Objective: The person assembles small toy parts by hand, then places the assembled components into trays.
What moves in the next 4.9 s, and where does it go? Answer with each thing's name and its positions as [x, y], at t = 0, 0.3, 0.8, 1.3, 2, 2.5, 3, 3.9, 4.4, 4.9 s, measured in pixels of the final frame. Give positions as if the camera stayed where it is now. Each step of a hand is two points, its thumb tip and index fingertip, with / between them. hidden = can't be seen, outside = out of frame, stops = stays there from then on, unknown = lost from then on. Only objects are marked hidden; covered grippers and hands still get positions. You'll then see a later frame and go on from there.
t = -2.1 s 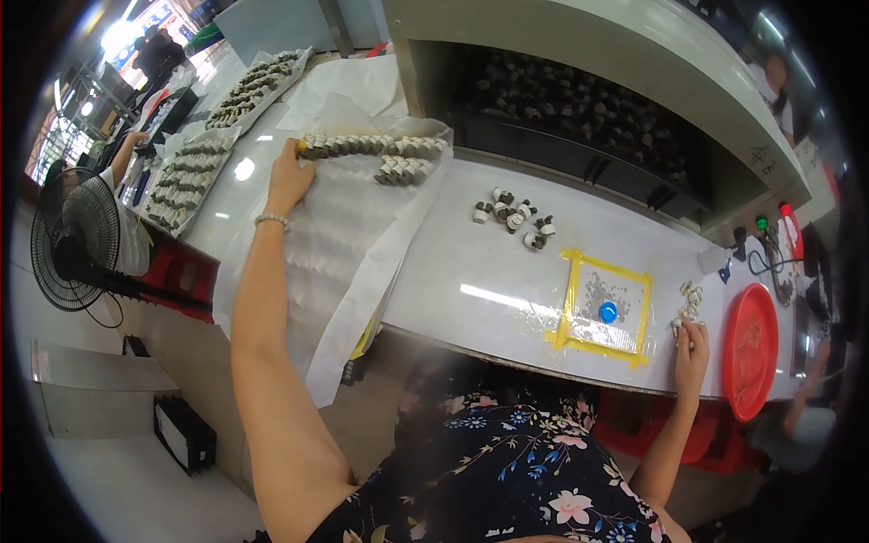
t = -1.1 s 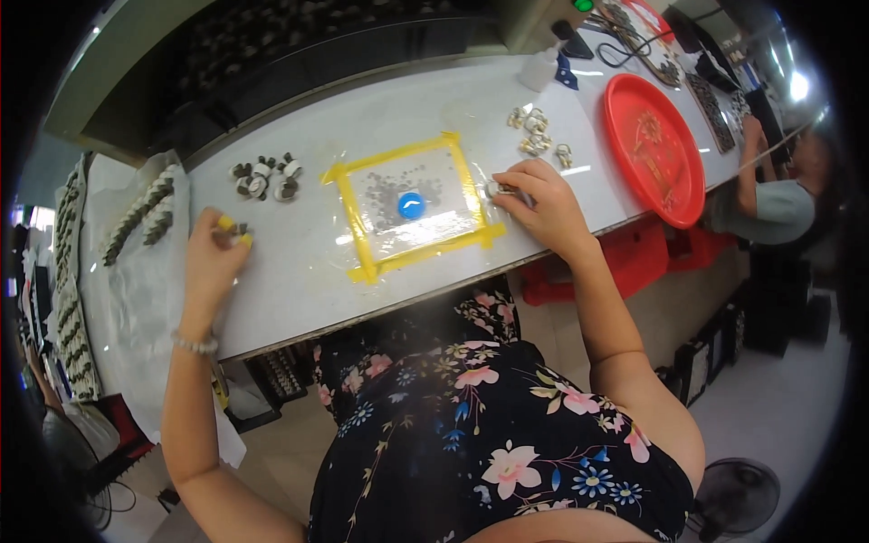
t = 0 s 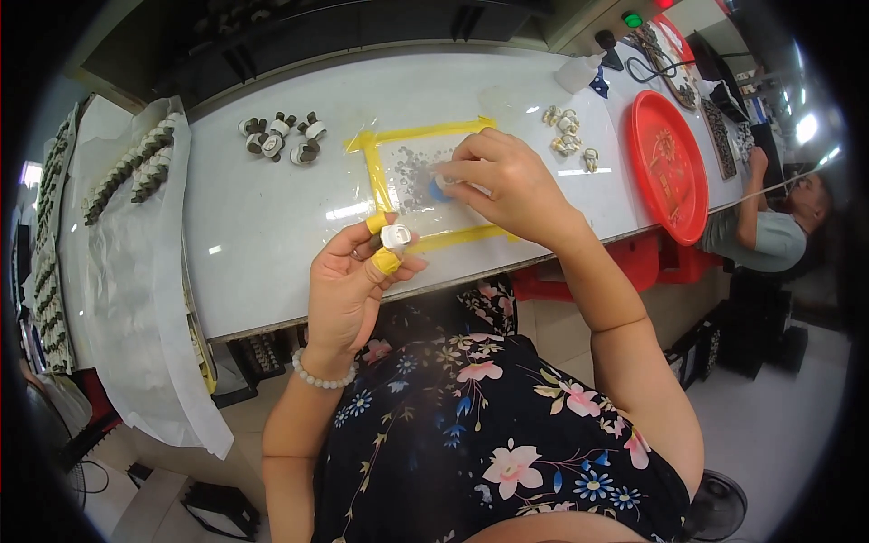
white and brown toy body: [394, 238] [408, 229] [414, 233] [418, 245] [261, 242] stops
white and gold toy head: [444, 181] [447, 179] [435, 218] [428, 237] [265, 221] stops
white and brown toy body: [304, 152] [304, 152] [304, 152] [304, 152] [304, 152] [331, 183] [352, 198] [411, 233] [419, 240] [320, 262]
white and gold toy head: [591, 159] [591, 159] [591, 159] [591, 159] [548, 171] [504, 190] [450, 183] [439, 207] [431, 230] [324, 243]
left hand: [389, 253]/[390, 216] [405, 244]/[401, 216] [412, 251]/[402, 224] [411, 263]/[405, 241] [283, 215]/[260, 185] [330, 187]/[322, 172] [342, 219]/[343, 182] [394, 241]/[399, 220] [405, 246]/[406, 227] [315, 281]/[308, 271]
right hand: [454, 189]/[443, 173] [459, 190]/[451, 174] [449, 235]/[433, 206] [451, 248]/[439, 222] [549, 176]/[554, 155] [508, 200]/[508, 178] [464, 192]/[448, 174] [454, 217]/[433, 187] [444, 241]/[423, 213] [568, 155]/[571, 140]

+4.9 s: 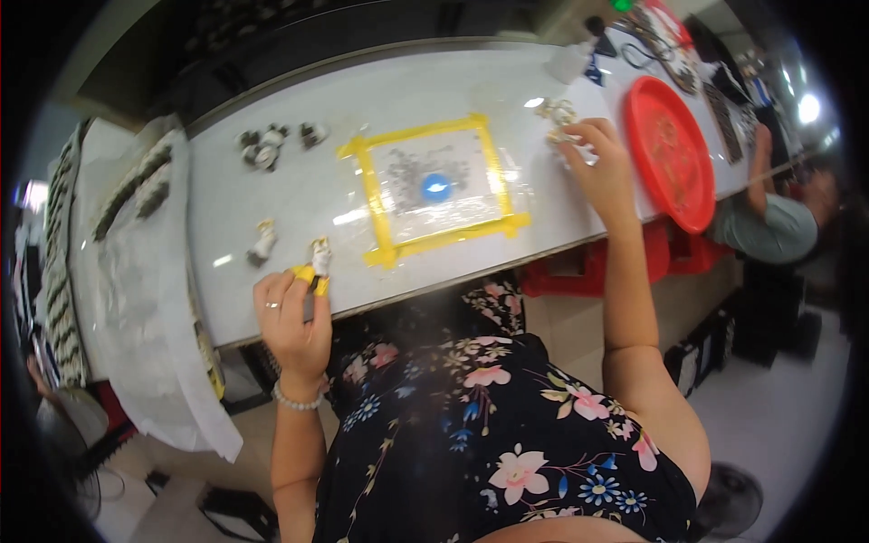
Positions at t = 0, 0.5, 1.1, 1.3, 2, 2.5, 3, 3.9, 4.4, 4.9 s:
white and brown toy body: [319, 267] [278, 253] stops
white and gold toy head: [322, 248] [281, 235] stops
white and brown toy body: [314, 133] [314, 133] [305, 110] [301, 101] [392, 231] [402, 230] [407, 231] [334, 271] [299, 263] [288, 261]
white and gold toy head: [559, 137] [554, 152] [512, 177] [496, 188] [461, 188] [441, 182] [425, 216] [340, 253] [305, 244] [296, 241]
white and gold toy head: hidden hidden hidden hidden hidden [560, 130] [560, 130] [575, 131] [520, 150] [514, 167]
left hand: [317, 286]/[308, 276] [286, 273]/[260, 257] [326, 155]/[323, 138] [321, 103]/[317, 91] [372, 233]/[382, 214] [391, 244]/[391, 217] [399, 251]/[395, 222] [335, 292]/[326, 277] [305, 280]/[287, 267] [269, 187]/[251, 163]
right hand: [565, 147]/[566, 131] [554, 158]/[543, 135] [508, 198]/[485, 168] [500, 198]/[485, 174] [474, 200]/[460, 178] [456, 190]/[435, 172] [448, 227]/[423, 201] [571, 136]/[572, 122] [537, 156]/[532, 138] [525, 175]/[522, 154]

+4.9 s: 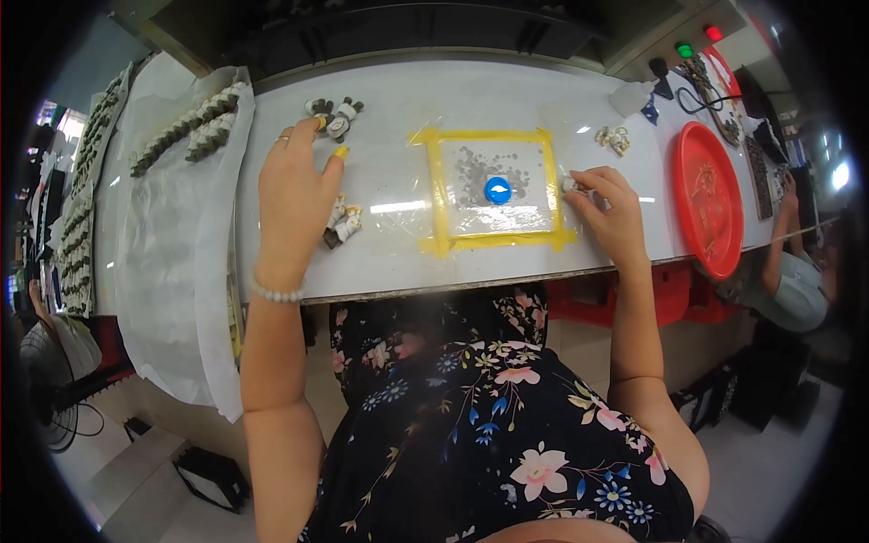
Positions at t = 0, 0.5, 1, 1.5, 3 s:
white and brown toy body: [337, 126] [375, 156] [414, 187] [453, 216] [400, 266]
white and gold toy head: [572, 185] [509, 184] [514, 182] [512, 187] [416, 251]
left hand: [332, 157]/[319, 130] [382, 190]/[385, 164] [396, 199]/[409, 173] [448, 238]/[444, 205] [398, 282]/[385, 269]
right hand: [575, 195]/[576, 175] [510, 195]/[503, 179] [511, 195]/[506, 174] [510, 203]/[505, 177] [613, 148]/[618, 136]

